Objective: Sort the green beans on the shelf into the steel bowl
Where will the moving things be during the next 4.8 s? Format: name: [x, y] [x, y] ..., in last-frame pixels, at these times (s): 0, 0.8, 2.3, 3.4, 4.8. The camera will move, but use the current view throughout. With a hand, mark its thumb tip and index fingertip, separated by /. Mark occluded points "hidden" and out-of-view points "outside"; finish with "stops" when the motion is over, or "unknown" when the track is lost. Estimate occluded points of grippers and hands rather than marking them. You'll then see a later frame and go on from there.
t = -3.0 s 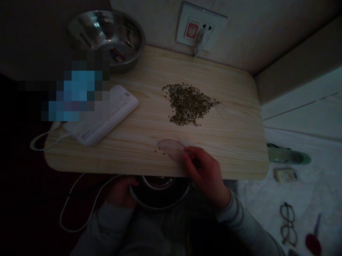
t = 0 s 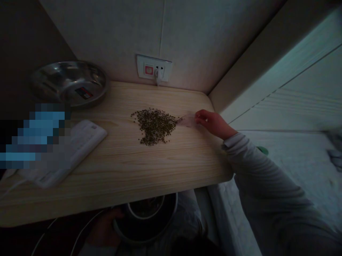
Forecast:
clear plastic protractor: [188, 121] [154, 136] [139, 168] [156, 185] [163, 165]
small bunch of green mung beans: hidden [150, 143] [140, 177] [141, 174] [141, 174]
right hand: [197, 120]/[195, 120] [165, 139]/[164, 136] [154, 167]/[151, 164] [172, 186]/[170, 184] [176, 171]/[175, 168]

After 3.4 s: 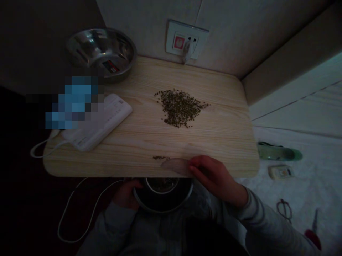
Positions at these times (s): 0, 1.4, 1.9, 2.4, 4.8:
clear plastic protractor: [176, 166] [183, 149] [185, 148] [187, 147] [196, 143]
steel bowl with green beans: [162, 187] [161, 182] [158, 181] hidden [155, 189]
left hand: [144, 185]/[147, 169] [141, 183]/[138, 174] [140, 174]/[139, 160] unknown
right hand: [193, 169]/[190, 168] [197, 156]/[196, 154] [199, 154]/[197, 152] [201, 153]/[199, 151] [209, 150]/[206, 145]

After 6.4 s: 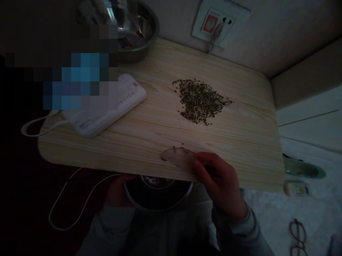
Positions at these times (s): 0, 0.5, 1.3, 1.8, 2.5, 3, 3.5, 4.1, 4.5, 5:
clear plastic protractor: [178, 158] [171, 172] [190, 148] [172, 164] [211, 150] [204, 158] [201, 162] [202, 161] [204, 156] [202, 159]
steel bowl with green beans: [159, 185] [159, 187] [161, 187] [160, 187] [165, 189] [166, 189] [168, 190] stops
small bunch of green mung beans: [175, 151] [182, 150] [182, 150] [185, 149] [185, 149] [184, 151] [183, 150] stops
right hand: [196, 166]/[194, 159] [190, 179]/[187, 172] [203, 161]/[203, 154] [190, 173]/[187, 167] [229, 161]/[228, 154] [222, 166]/[219, 159] [219, 170]/[216, 164] [218, 173]/[217, 166] [220, 168]/[219, 161] [218, 170]/[218, 164]

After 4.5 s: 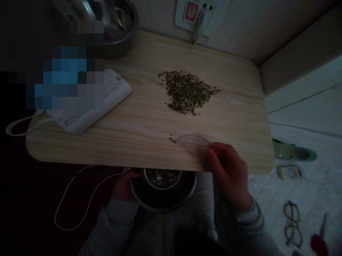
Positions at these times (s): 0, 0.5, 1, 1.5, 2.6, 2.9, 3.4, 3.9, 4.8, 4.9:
clear plastic protractor: [193, 145] [191, 148] [187, 152] [195, 148] [194, 148] [190, 145] [186, 148] [177, 153] [187, 150] [188, 148]
small bunch of green mung beans: [173, 139] [173, 139] [172, 139] [172, 139] [173, 139] [172, 139] [170, 143] [166, 148] [172, 137] [171, 137]
right hand: [208, 155]/[207, 149] [206, 158]/[206, 152] [204, 162]/[203, 156] [209, 159]/[210, 153] [208, 158]/[208, 152] [205, 155]/[205, 149] [201, 156]/[201, 150] [192, 160]/[191, 154] [198, 161]/[200, 155] [199, 160]/[201, 154]

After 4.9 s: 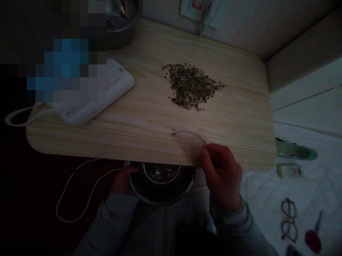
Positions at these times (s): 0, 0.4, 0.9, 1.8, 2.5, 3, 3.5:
clear plastic protractor: [190, 143] [192, 142] [193, 141] [190, 143] [190, 142] [196, 140] [191, 135]
steel bowl with green beans: [162, 175] [162, 175] [161, 175] [161, 176] [159, 181] [154, 181] [156, 179]
right hand: [201, 155]/[203, 150] [204, 154]/[206, 149] [203, 152]/[206, 146] [202, 155]/[204, 149] [202, 152]/[203, 148] [210, 150]/[207, 147] [205, 143]/[204, 140]

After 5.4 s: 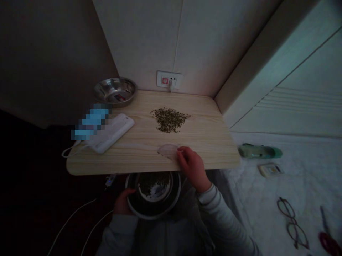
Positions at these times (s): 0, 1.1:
clear plastic protractor: [168, 151] [150, 158]
steel bowl with green beans: [153, 188] [148, 198]
left hand: [137, 190]/[137, 187] [136, 201]/[132, 199]
right hand: [178, 154]/[177, 151] [158, 163]/[159, 160]

